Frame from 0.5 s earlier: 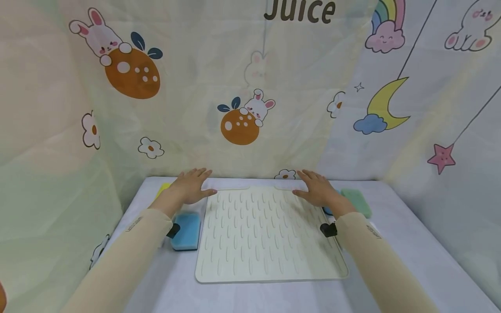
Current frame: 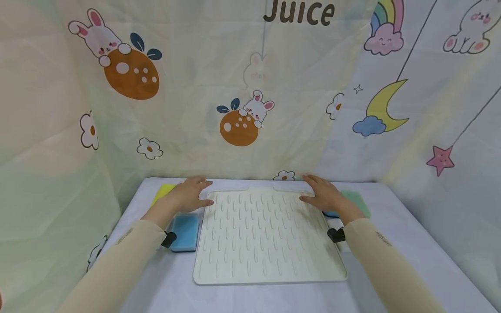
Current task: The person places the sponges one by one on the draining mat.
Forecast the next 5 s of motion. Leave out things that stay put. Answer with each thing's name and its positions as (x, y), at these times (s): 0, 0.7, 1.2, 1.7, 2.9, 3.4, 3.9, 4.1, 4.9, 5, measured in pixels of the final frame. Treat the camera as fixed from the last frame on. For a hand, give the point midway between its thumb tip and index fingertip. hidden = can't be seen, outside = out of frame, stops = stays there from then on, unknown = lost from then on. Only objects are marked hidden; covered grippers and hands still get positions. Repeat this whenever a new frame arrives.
blue sponge with dark underside: (330, 209) (330, 209) (330, 209) (329, 203) (331, 202) (330, 201) (329, 197) (327, 196) (314, 198) (313, 198)
left hand: (213, 193) (211, 210) (210, 219) stops
right hand: (304, 187) (317, 194) (324, 199) (326, 200) (328, 199) (327, 199) (325, 195) (323, 193) (311, 196) (310, 196)

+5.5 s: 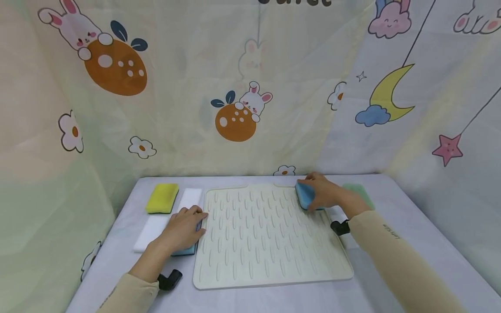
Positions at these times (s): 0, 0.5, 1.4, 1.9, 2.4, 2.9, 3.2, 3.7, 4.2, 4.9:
right hand: (304, 195) (301, 197) (299, 198) (300, 197) (308, 198) (320, 203) (327, 209) (335, 220) (340, 230) (342, 235)

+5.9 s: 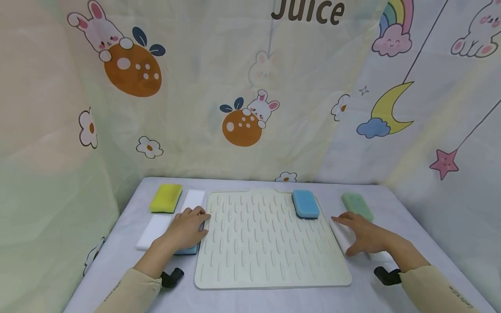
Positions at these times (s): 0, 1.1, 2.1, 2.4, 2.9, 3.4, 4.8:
white rectangular sponge: (346, 237) (333, 234) (319, 236) stops
right hand: (341, 239) (326, 235) (311, 237) (310, 239) (308, 239) (308, 239) (320, 236)

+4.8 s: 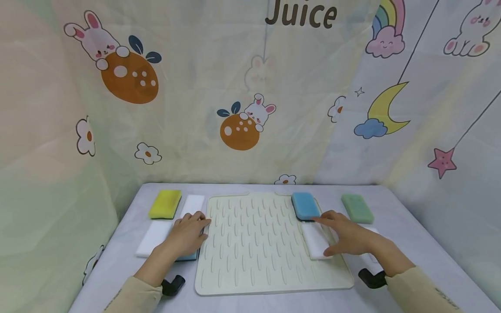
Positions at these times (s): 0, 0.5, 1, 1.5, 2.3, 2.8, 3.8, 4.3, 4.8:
white rectangular sponge: (376, 245) (376, 245) (376, 245) (376, 245) (373, 242) (373, 242) (371, 242) (366, 239) (357, 237)
right hand: (320, 237) (333, 234) (344, 237) (357, 239) (368, 243) (369, 244) (368, 243) (362, 241) (353, 240)

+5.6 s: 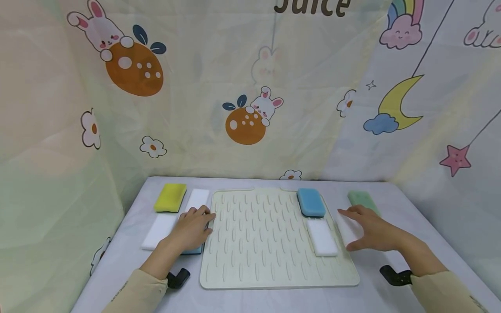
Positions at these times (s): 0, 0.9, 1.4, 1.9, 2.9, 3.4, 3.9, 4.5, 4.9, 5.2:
white rectangular sponge: (352, 230) (339, 227) (331, 226) (321, 226) (308, 227) (303, 229) (299, 231) (295, 234) stops
right hand: (344, 231) (331, 228) (323, 228) (314, 227) (301, 227) (296, 228) (292, 231) (287, 234) stops

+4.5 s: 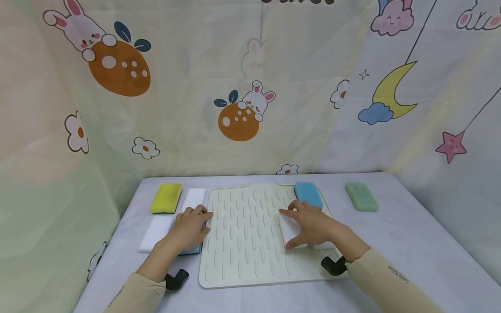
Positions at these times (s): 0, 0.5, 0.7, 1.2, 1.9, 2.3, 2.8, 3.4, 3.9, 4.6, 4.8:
right hand: (284, 230) (283, 232) (283, 232) (283, 233) (285, 232) (293, 226) (303, 218) (321, 207) (333, 202) (344, 198) (348, 198)

